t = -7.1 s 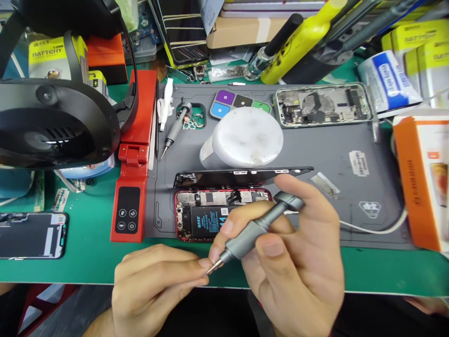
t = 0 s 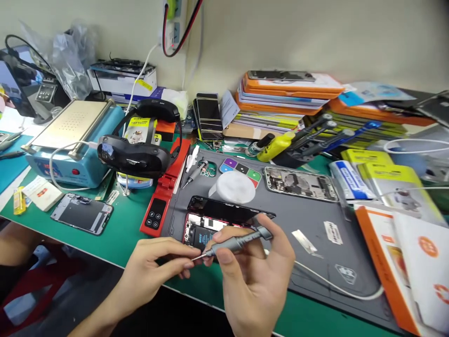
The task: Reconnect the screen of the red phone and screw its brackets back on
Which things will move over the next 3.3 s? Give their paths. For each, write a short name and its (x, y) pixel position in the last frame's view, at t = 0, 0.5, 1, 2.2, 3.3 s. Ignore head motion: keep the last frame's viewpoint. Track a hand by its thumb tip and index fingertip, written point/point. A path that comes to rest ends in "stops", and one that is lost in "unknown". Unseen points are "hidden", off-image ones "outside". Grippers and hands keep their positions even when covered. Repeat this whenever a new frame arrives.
gray precision screwdriver: (234, 243) (231, 242) (230, 242) (226, 241) (250, 224)
left hand: (194, 261)/(201, 255) (196, 266)/(201, 263) (195, 265)/(204, 261) (194, 262)/(204, 265) unknown
right hand: (224, 243)/(259, 217) (225, 243)/(255, 216) (225, 242)/(254, 218) (219, 238)/(241, 214) (232, 223)/(265, 213)

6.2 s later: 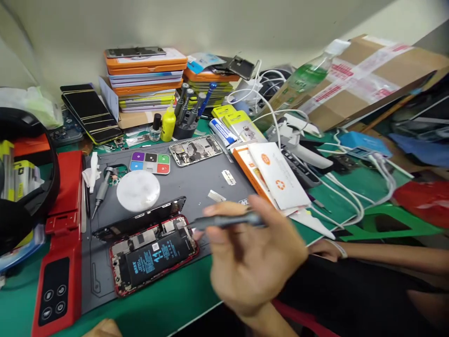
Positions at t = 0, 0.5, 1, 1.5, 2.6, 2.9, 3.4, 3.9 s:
gray precision screwdriver: (226, 221) (231, 185) (200, 250) (142, 294) (145, 281) (143, 285) (145, 280) (145, 282)
right hand: (203, 224)/(231, 195) (227, 193)/(243, 162) (202, 242)/(217, 201) (143, 295)/(152, 252) (144, 282)/(150, 236) (143, 284)/(150, 240) (147, 282)/(153, 237) (148, 282)/(150, 239)

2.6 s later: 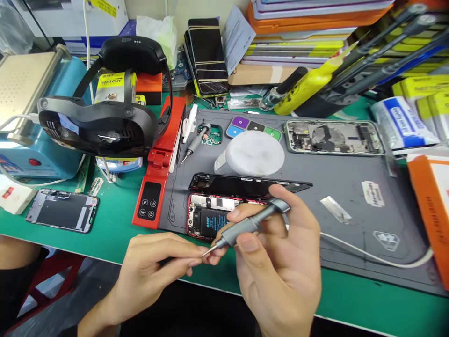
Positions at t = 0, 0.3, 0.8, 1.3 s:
right hand: (243, 226)/(272, 189) (243, 228)/(282, 192) stops

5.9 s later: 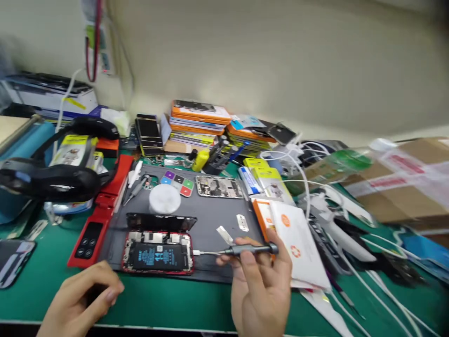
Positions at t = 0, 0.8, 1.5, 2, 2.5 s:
gray precision screwdriver: (246, 250) (148, 259) (149, 258) (154, 259) (155, 261)
right hand: (242, 246)/(259, 229) (151, 258)/(162, 231) (151, 259)/(165, 231) (157, 257)/(172, 232) (154, 262)/(170, 234)

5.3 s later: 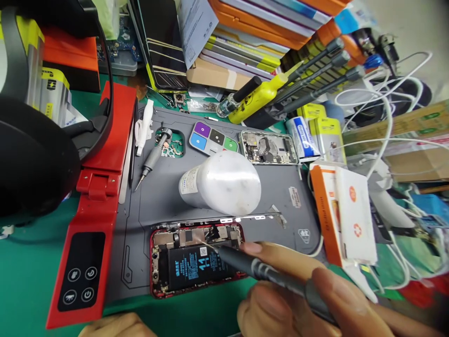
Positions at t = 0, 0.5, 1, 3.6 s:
gray precision screwdriver: hidden (262, 272) (295, 306) hidden

